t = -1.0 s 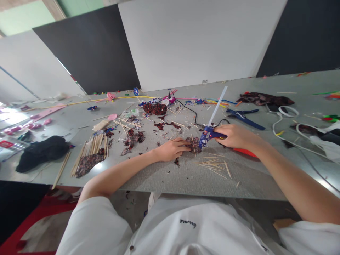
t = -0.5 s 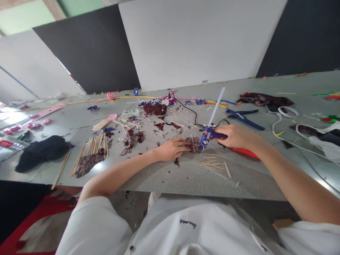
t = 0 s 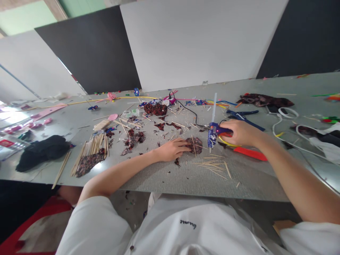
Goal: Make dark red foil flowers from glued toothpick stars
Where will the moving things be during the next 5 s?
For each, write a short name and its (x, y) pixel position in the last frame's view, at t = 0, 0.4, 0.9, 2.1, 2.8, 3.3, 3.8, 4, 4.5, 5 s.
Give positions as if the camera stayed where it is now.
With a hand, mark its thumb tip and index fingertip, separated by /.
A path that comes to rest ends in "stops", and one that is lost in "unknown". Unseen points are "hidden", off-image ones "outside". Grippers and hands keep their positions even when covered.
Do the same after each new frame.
blue hot glue gun: (215, 132) (217, 123) (213, 126) stops
right hand: (221, 136)/(221, 135) (220, 125)/(224, 124) (217, 136)/(220, 134) (204, 144)/(199, 144) (200, 145)/(202, 148) (200, 146)/(200, 148) (199, 146)/(200, 148) (199, 147)/(199, 148) (199, 147)/(200, 149) (201, 156)/(200, 153)

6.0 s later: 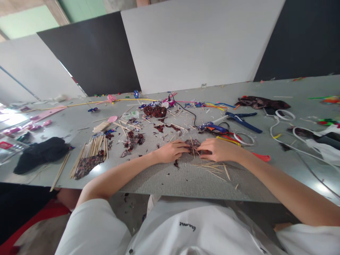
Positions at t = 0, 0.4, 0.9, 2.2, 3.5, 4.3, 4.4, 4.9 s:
right hand: (200, 157)/(195, 153) (200, 157)/(195, 153) (200, 158)/(195, 152) (199, 158)/(196, 152) (201, 153)/(200, 148) (206, 148)/(206, 150) (206, 148)/(206, 150) (206, 142)/(208, 144)

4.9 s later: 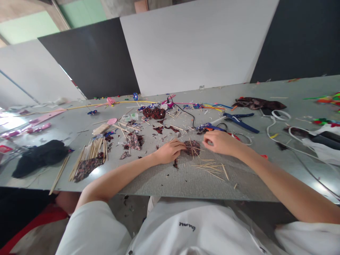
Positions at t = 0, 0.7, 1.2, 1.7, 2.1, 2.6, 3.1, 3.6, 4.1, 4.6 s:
blue hot glue gun: (208, 127) (207, 126) (216, 118) (209, 131) (206, 138) stops
right hand: (204, 142)/(206, 145) (207, 129)/(213, 126) (216, 124)/(220, 118) (211, 135)/(211, 131) (209, 140)/(210, 139) stops

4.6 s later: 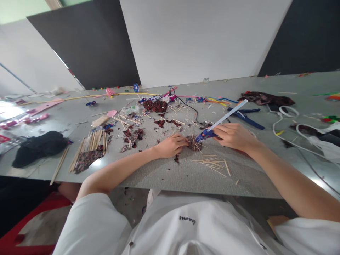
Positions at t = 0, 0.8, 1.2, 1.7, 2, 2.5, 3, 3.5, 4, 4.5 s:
blue hot glue gun: (208, 133) (208, 133) (208, 132) (215, 123) (224, 115) (223, 114) (211, 124) (207, 127) stops
right hand: (213, 135)/(212, 135) (213, 135)/(211, 135) (214, 134)/(212, 134) (219, 127)/(218, 123) (224, 123)/(230, 123) (222, 120)/(224, 117) (213, 129)/(214, 125) (209, 132)/(209, 126) stops

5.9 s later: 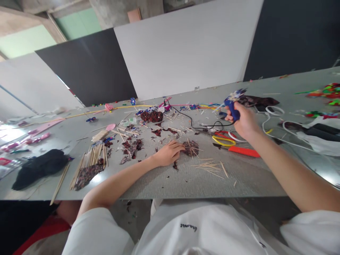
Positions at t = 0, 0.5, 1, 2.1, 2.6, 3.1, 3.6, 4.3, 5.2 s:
blue hot glue gun: (232, 103) (258, 102) (224, 108) (200, 130) stops
right hand: (234, 102)/(229, 108) (252, 102)/(249, 106) (219, 115)/(224, 113) (205, 135)/(204, 128) (205, 135)/(206, 128) (206, 135)/(204, 131) (205, 136)/(203, 131) (206, 136)/(203, 131) (207, 134)/(205, 131)

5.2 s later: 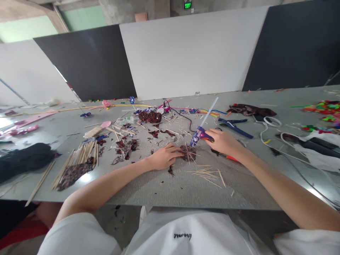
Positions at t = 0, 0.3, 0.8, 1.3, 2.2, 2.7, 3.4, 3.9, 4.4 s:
blue hot glue gun: (199, 135) (200, 134) (201, 133) (202, 132) (206, 129) (208, 129) stops
wooden toothpick: hidden hidden hidden hidden hidden hidden (200, 155) (196, 154) (192, 147)
right hand: (206, 139)/(204, 136) (206, 138)/(205, 136) (207, 138)/(205, 136) (208, 137)/(207, 136) (209, 135)/(209, 132) (211, 134)/(212, 128) (205, 163)/(207, 164) (201, 156)/(203, 158) (199, 143)/(195, 146)

